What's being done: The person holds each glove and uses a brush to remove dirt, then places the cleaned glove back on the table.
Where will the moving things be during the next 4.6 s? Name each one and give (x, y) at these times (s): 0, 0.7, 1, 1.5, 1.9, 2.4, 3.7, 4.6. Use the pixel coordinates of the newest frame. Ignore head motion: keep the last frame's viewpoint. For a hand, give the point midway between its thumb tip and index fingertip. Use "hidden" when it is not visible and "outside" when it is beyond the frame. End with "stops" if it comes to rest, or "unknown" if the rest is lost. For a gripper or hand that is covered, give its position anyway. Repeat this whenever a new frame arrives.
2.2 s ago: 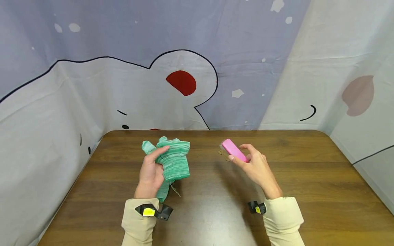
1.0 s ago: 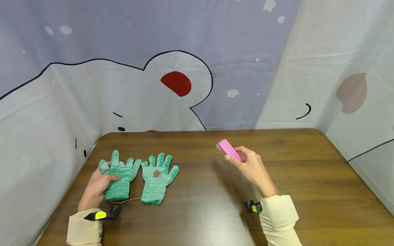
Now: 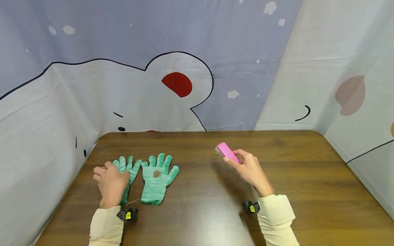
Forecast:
green knit glove: (127, 172) (118, 181) stops
green knit glove: (157, 179) (157, 179) (160, 179) (161, 179) (161, 180) (164, 179) (200, 156) (196, 157)
pink cleaning brush: (228, 153) (227, 154) (227, 154) (227, 155) (227, 155) (229, 152) (213, 150) (216, 150)
left hand: (121, 170) (154, 175) (153, 169) (155, 168) (156, 171) (162, 170) (200, 149) (194, 150)
right hand: (226, 157) (227, 158) (226, 159) (225, 159) (225, 159) (226, 157) (210, 155) (212, 154)

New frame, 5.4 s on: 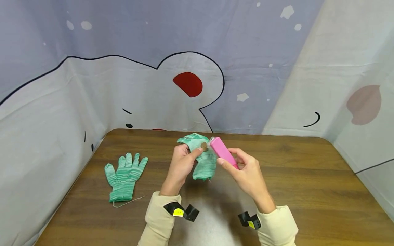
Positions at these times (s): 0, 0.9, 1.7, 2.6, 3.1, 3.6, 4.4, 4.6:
left hand: (203, 148) (203, 146) (203, 140) (198, 139) (198, 140) (201, 141) (195, 140) (195, 140)

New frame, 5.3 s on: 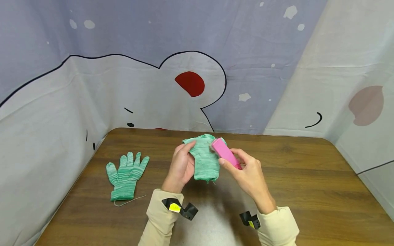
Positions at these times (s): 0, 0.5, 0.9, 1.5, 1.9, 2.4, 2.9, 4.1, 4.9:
green knit glove: (205, 156) (200, 155) (199, 154) (200, 155) (197, 153) (199, 154) (201, 156) (203, 150) hidden
left hand: (199, 140) (192, 138) (192, 138) (193, 138) (189, 138) (190, 139) (195, 140) (201, 144) unknown

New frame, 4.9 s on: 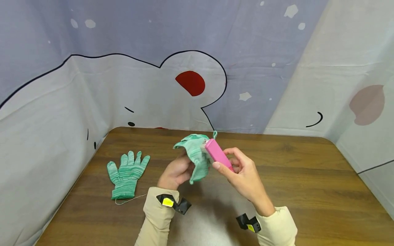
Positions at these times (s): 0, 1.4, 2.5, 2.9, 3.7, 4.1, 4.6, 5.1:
green knit glove: hidden (197, 152) (204, 158) (206, 154) stops
pink cleaning brush: (219, 154) (222, 152) (225, 150) (221, 154) (223, 153) (228, 152) (227, 153) (220, 155)
right hand: (217, 160) (221, 159) (223, 156) (220, 158) (222, 157) (226, 156) (225, 157) (219, 158)

